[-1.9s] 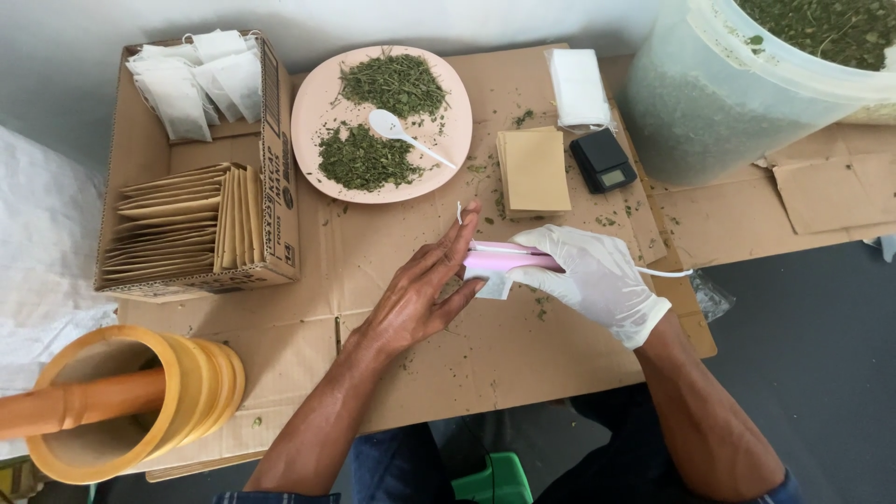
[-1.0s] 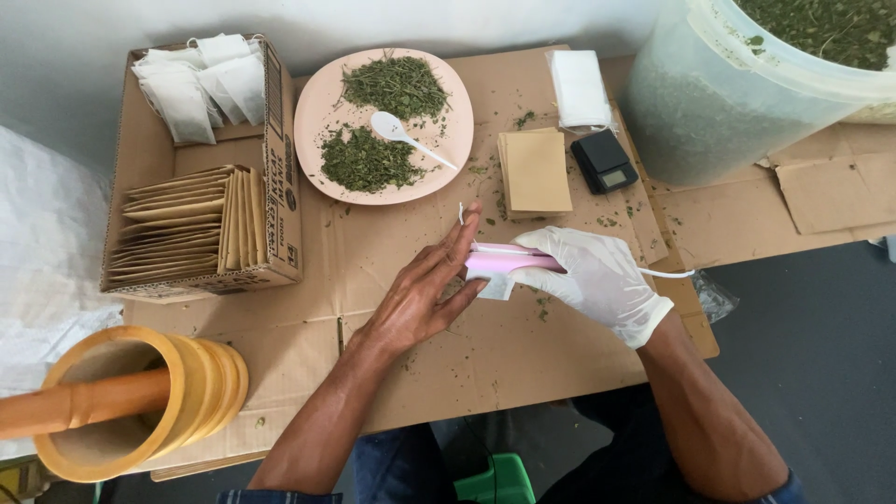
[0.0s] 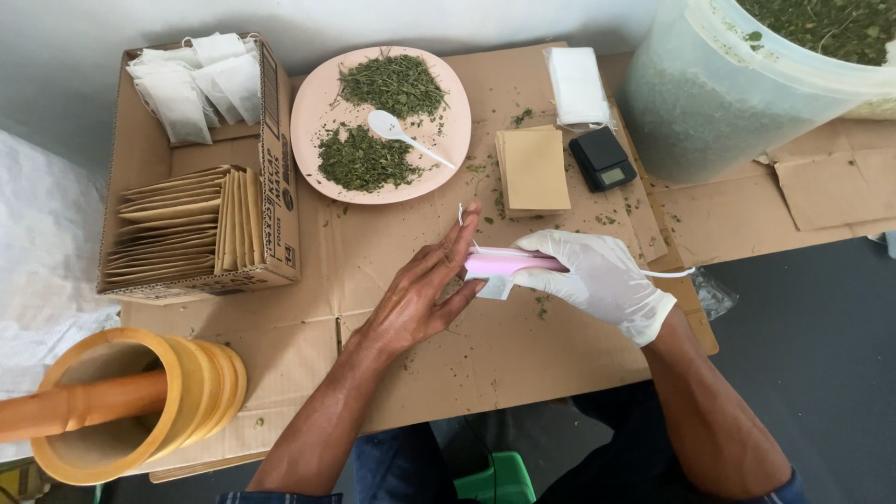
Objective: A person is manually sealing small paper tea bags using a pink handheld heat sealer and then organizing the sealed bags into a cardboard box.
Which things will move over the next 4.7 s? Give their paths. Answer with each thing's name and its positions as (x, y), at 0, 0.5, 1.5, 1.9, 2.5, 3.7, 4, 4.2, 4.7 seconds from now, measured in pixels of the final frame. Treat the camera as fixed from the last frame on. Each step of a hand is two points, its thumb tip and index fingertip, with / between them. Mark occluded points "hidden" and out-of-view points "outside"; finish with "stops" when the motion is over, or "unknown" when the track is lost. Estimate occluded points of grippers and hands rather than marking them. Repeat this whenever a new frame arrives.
pink handheld heat sealer: (532, 263) (532, 264) (526, 254) (526, 253) (526, 251) (524, 249) (526, 247) (538, 238) (535, 250)
white tea bag with string: (494, 284) (494, 285) (487, 278) (491, 277) (492, 277) (489, 277) (482, 268) (468, 252) (413, 216)
left hand: (480, 285)/(478, 215) (481, 284)/(479, 216) (475, 283)/(465, 210) (476, 282)/(465, 208) (478, 283)/(465, 207) (472, 282)/(461, 207) (466, 277)/(452, 205) (455, 269)/(431, 196) (402, 232)/(354, 171)
right hand: (515, 278)/(517, 241) (513, 278)/(515, 244) (512, 272)/(515, 235) (512, 266)/(515, 232) (512, 265)/(515, 232) (511, 267)/(515, 230) (513, 266)/(516, 228) (524, 256)/(524, 213) (516, 275)/(513, 225)

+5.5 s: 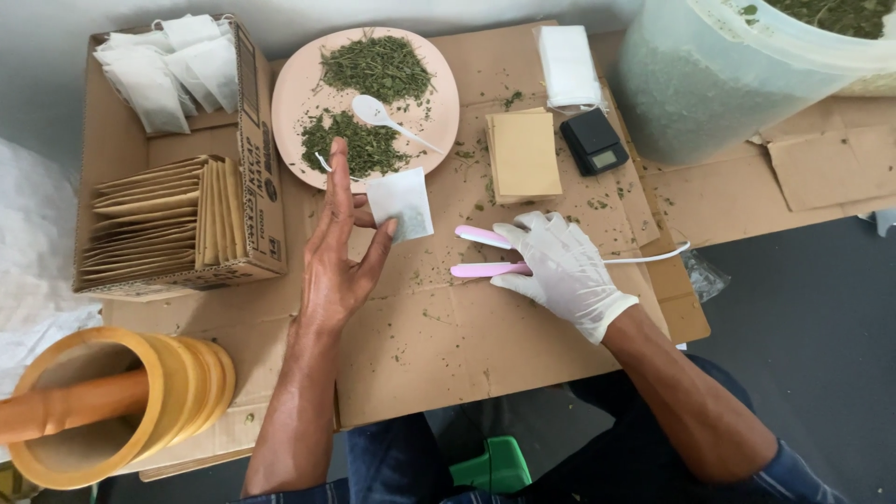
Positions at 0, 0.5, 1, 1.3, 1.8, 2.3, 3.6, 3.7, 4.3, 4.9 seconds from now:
white tea bag with string: (400, 206) (404, 209) (403, 209) (405, 209) (406, 210) (406, 212) (460, 271) (465, 272) (519, 205) (516, 261)
brown paper envelope: (525, 154) (525, 154) (525, 154) (525, 154) (528, 157) (529, 151) (428, 300) (432, 298) (427, 261) (444, 280)
left hand: (391, 225)/(337, 159) (393, 227)/(344, 162) (392, 226)/(343, 161) (393, 227)/(346, 162) (393, 227)/(348, 162) (395, 229)/(353, 163) (444, 286)/(433, 192) (446, 284)/(441, 198) (424, 264)/(370, 169) (434, 275)/(400, 190)
right hand: (500, 282)/(499, 234) (500, 259)/(507, 226) (537, 207)/(533, 173) (537, 198)/(535, 172) (535, 191)/(536, 181) (544, 176)/(543, 171) (479, 257)/(463, 247) (485, 246)/(461, 242) (529, 191)/(529, 149) (481, 267)/(473, 258)

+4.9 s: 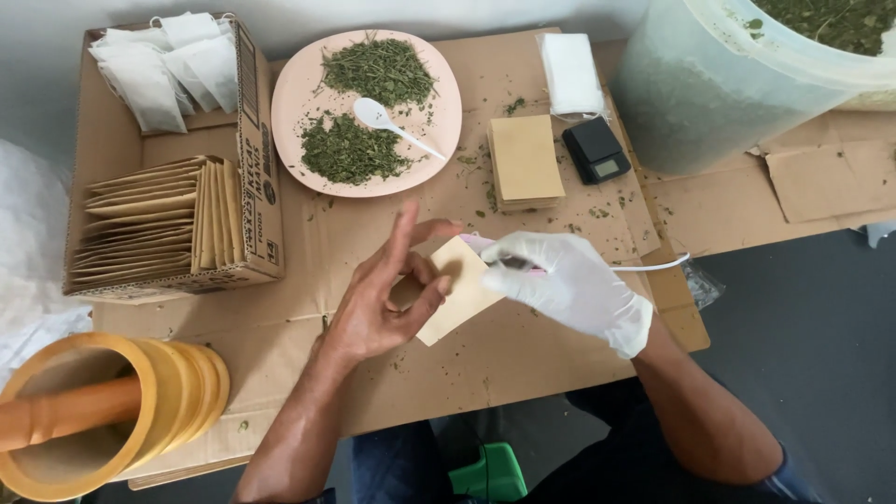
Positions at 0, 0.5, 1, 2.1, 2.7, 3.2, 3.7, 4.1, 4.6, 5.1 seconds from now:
white tea bag with string: (521, 270) (500, 288) (500, 300) (509, 303) hidden hidden hidden hidden hidden hidden
brown paper envelope: (451, 290) (462, 272) (460, 281) (472, 288) (485, 308) (484, 313) (488, 313) (490, 309) stops
left hand: (438, 282)/(407, 197) (479, 297)/(489, 259) (480, 298)/(480, 260) (488, 328)/(495, 243) (495, 340)/(513, 272) (498, 343)/(516, 272) (500, 344)/(518, 272) (502, 340)/(522, 271) (498, 331)/(509, 263) (514, 349)/(511, 276)
right hand: (486, 275)/(477, 265) (482, 269)/(486, 265) (477, 269)/(481, 275) (504, 281)/(494, 261) (510, 303)/(519, 297) (510, 306)/(508, 292) (508, 308)/(506, 292) (508, 307)/(505, 290) (509, 312)/(496, 270) (511, 314)/(501, 277)

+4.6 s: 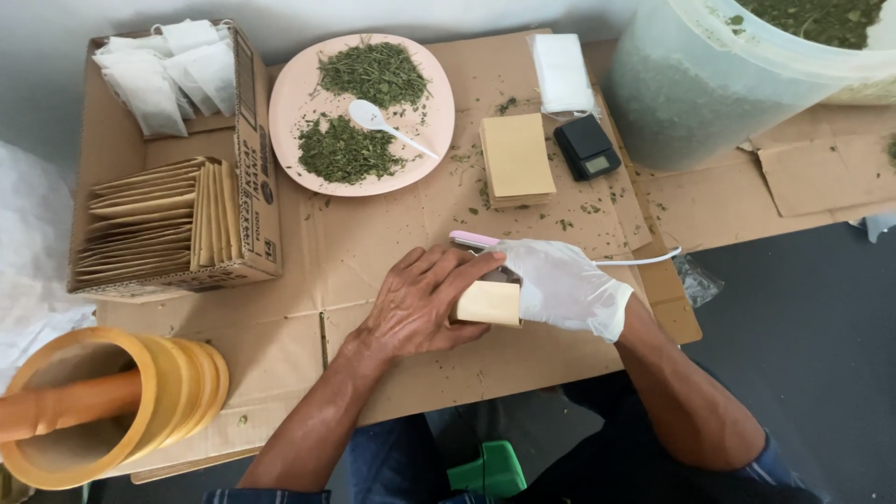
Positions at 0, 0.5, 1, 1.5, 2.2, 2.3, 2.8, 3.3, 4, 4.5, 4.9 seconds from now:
white tea bag with string: hidden hidden (503, 248) (542, 235) (510, 232) (506, 231) (497, 230) (494, 234) (499, 246) (491, 250) (493, 255)
brown paper envelope: (483, 302) (488, 305) (475, 291) (461, 274) (459, 267) (458, 265) (454, 262) stops
left hand: (491, 324)/(500, 257) (506, 341)/(503, 269) (503, 333)/(484, 254) (488, 313)/(456, 238) (490, 309)/(452, 229) (489, 308)/(449, 227) (485, 302)/(443, 223) (486, 293)/(439, 218) (485, 287)/(452, 217) (484, 283)/(452, 215) (487, 286)/(458, 220)
right hand: (503, 306)/(490, 266) (504, 308)/(494, 272) (499, 293)/(490, 235) (551, 244)/(546, 212) (514, 239)/(510, 216) (509, 239)/(503, 218) (494, 247)/(485, 228) (492, 251)/(522, 156) (499, 259)/(499, 248) (497, 261)/(484, 238) (501, 270)/(473, 251)

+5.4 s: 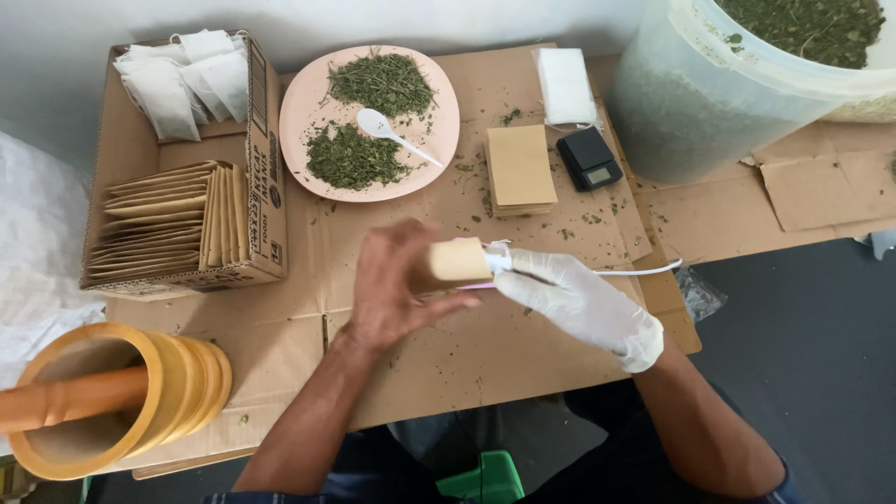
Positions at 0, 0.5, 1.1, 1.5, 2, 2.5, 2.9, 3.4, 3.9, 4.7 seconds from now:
left hand: (471, 294)/(430, 217) (385, 227)/(430, 213) (391, 237)/(427, 253) (401, 231)/(444, 235) (390, 238)/(431, 242) (405, 242)/(452, 245) (411, 250)/(433, 255) (420, 247)/(441, 268) (427, 267)/(442, 276) (442, 260)/(455, 245)
right hand: (493, 275)/(464, 259) (497, 281)/(462, 258) (499, 265)/(463, 260) (485, 275)/(451, 264) (484, 266)/(450, 261) (444, 304)/(415, 284) (469, 287)/(437, 270) (471, 280)/(441, 270) (473, 287)/(441, 267) (481, 274)/(456, 255)

